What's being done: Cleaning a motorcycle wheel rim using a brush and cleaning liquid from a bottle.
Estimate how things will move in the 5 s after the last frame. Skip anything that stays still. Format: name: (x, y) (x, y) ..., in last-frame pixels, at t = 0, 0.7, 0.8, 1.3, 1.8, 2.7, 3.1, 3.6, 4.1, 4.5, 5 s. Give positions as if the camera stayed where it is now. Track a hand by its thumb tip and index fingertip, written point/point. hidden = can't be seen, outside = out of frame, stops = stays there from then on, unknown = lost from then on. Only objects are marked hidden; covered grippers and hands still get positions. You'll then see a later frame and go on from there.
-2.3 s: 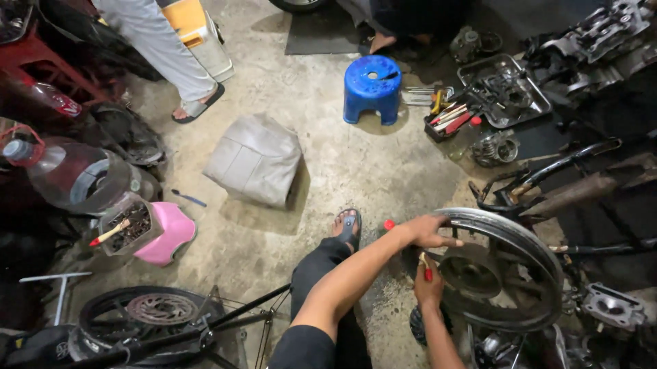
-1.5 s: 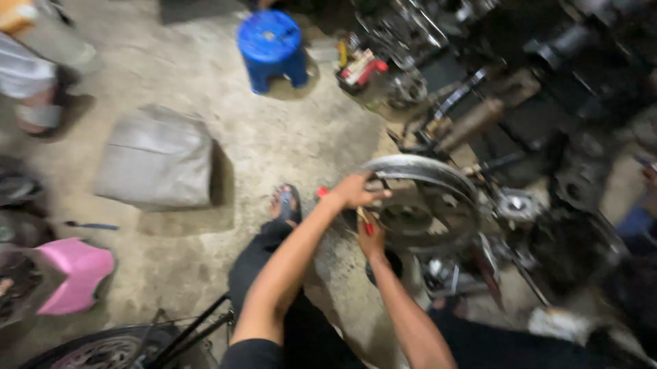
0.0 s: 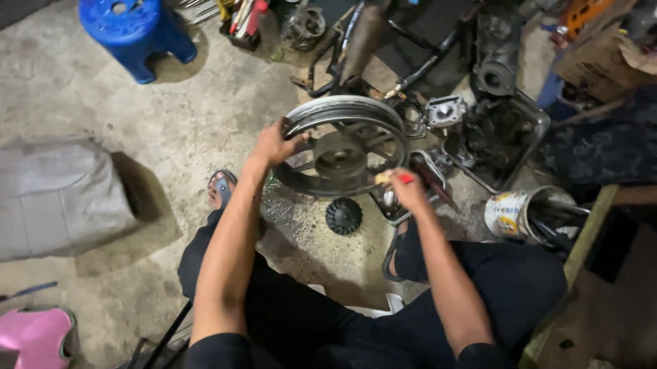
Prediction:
wooden brush with red-tipped handle: (390, 178) (414, 182) (415, 181) (420, 179) (390, 122) (410, 148) (410, 156) (399, 171) (410, 170) (409, 168) (412, 165)
left hand: (308, 136)/(291, 125) (320, 127)/(298, 108) (319, 130)/(297, 108) (304, 148)/(280, 115) (290, 167)/(279, 129) (309, 151)/(308, 115) (306, 145)/(320, 104) (306, 139)/(325, 112) (323, 149)/(324, 102) (288, 145)/(297, 103) (304, 140)/(316, 103)
right hand: (385, 176)/(384, 175) (417, 169)/(411, 175) (404, 171)/(405, 171) (412, 172)/(411, 163) (376, 143)/(380, 102) (399, 165)/(409, 132) (402, 169)/(412, 136) (387, 187)/(406, 150) (399, 183)/(405, 155) (398, 184)/(406, 152) (403, 176)/(411, 142)

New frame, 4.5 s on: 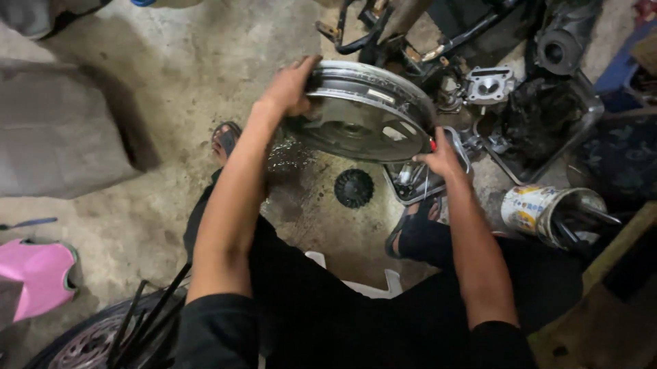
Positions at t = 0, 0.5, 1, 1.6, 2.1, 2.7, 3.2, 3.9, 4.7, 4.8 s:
silver motorcycle wheel rim: (359, 112) (366, 113) (363, 116) (359, 112) (359, 108) (363, 101) (361, 101) (371, 101) stops
wooden brush with red-tipped handle: (432, 145) (437, 141) hidden hidden hidden (433, 149) (438, 158) (349, 161) (355, 160) (341, 156)
left hand: (304, 103)/(319, 55) (323, 100)/(341, 57) (340, 101)/(364, 64) (347, 106)/(359, 58) (348, 111)/(357, 66) (327, 121)/(331, 60) (328, 118)/(340, 57) (327, 119)/(338, 67) stops
right hand: (417, 160)/(432, 125) (425, 152)/(440, 116) (415, 161)/(432, 129) (407, 155)/(428, 130) (411, 153)/(427, 130) (416, 149)/(434, 139) (433, 153)/(433, 165) (344, 167)/(347, 159) (347, 166)/(352, 175) (334, 158)/(338, 154)

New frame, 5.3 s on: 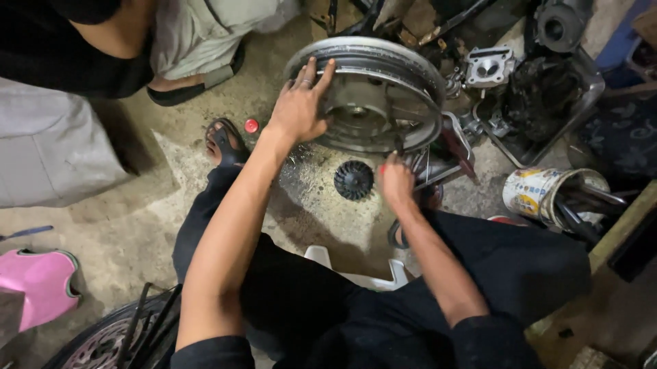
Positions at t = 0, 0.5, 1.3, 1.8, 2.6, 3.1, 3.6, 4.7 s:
silver motorcycle wheel rim: (364, 96) (361, 95) (374, 101) (372, 101) (372, 102) (370, 102) (368, 105) (368, 114)
wooden brush with red-tipped handle: (389, 161) (349, 154) (401, 162) (440, 159) (452, 124) (451, 126) (447, 132) (451, 137)
left hand: (319, 123)/(331, 60) (322, 118)/(327, 58) (319, 107)/(317, 56) (312, 96)/(311, 58) (316, 93)/(316, 89) (325, 102)/(311, 87) (314, 96)/(309, 78) (324, 86)/(310, 92)
right hand: (384, 169)/(396, 155) (347, 160)/(349, 150) (397, 164)/(397, 155) (435, 155)/(438, 144) (447, 120)/(451, 122) (447, 125)/(449, 115) (441, 129)/(444, 132) (440, 129)/(440, 138)

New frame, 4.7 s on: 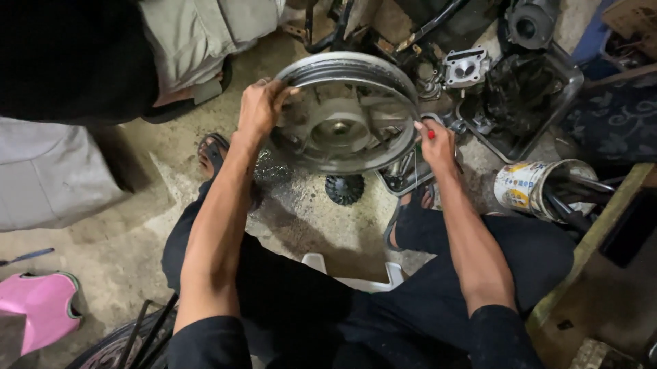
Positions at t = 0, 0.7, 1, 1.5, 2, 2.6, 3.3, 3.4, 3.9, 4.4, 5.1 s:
wooden brush with red-tipped handle: (427, 130) (429, 124) (429, 124) (423, 121) (424, 123) (434, 118) (426, 122) (425, 122) (427, 120) (424, 119) (414, 125)
left hand: (298, 90)/(286, 96) (295, 92)/(285, 96) (295, 92)/(284, 98) (294, 93)/(284, 86) (287, 92)/(288, 87) (294, 97)/(291, 95) (298, 96)/(297, 91) (296, 99)/(296, 88) (303, 97)/(292, 82) (247, 139)/(238, 109) (230, 145)/(221, 131)
right hand: (416, 124)/(417, 132) (420, 117)/(419, 121) (419, 116)/(419, 117) (412, 117)/(416, 113) (415, 116)/(417, 117) (425, 110)/(426, 105) (414, 116)/(419, 104) (413, 116)/(419, 104) (414, 112)/(421, 99) (413, 102)/(418, 89) (404, 123)/(402, 114)

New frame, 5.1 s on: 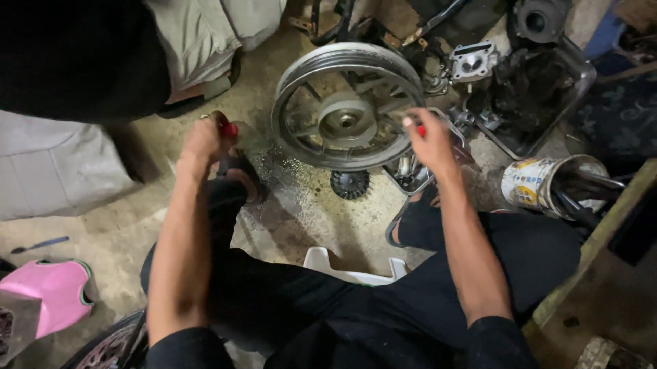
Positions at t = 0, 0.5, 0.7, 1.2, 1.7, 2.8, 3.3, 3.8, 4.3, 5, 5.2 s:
wooden brush with red-tipped handle: (417, 126) (342, 181) (356, 178) (378, 170) (419, 145) (407, 145) (403, 148) (410, 140) (372, 161) (365, 171) (345, 173)
clear plastic bottle with red cap: (236, 134) (321, 171) (336, 171) (343, 163) (329, 147) (295, 142) (299, 140) (316, 130) (295, 121) (304, 126) (312, 122)
left hand: (231, 143)/(223, 129) (316, 175)/(311, 148) (330, 178)/(321, 155) (353, 186)/(343, 151) (324, 170)/(318, 130) (299, 142)/(317, 119) (305, 143)/(323, 121) (325, 156)/(308, 110) (316, 140)/(289, 97) (322, 148)/(302, 99) (322, 149)/(305, 98)
right hand: (406, 124)/(405, 115) (319, 191)/(321, 148) (332, 189)/(337, 149) (353, 174)/(361, 148) (435, 129)/(415, 138) (425, 140)/(405, 138) (419, 142)/(401, 139) (422, 138)/(411, 133) (364, 163)/(368, 158) (363, 178)/(372, 163) (340, 179)/(345, 167)

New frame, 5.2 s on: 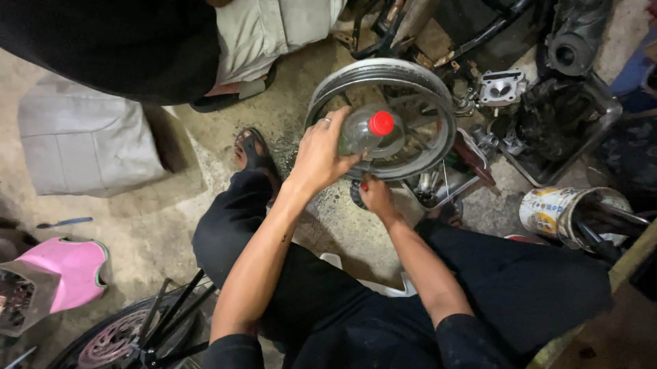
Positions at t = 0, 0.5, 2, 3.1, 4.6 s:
wooden brush with red-tipped handle: (365, 183) (372, 185) (373, 187) (452, 171) (455, 165)
clear plastic bottle with red cap: (359, 132) (361, 133) (365, 136) (347, 138) (368, 136)
left hand: (360, 158)/(350, 108) (359, 160)/(355, 111) (362, 164)/(361, 114) (348, 151)/(374, 123) (354, 161)/(359, 113)
right hand: (361, 189)/(366, 178) (374, 195)/(375, 184) (368, 191)/(373, 186) (468, 172)/(456, 162) (465, 168)/(458, 157)

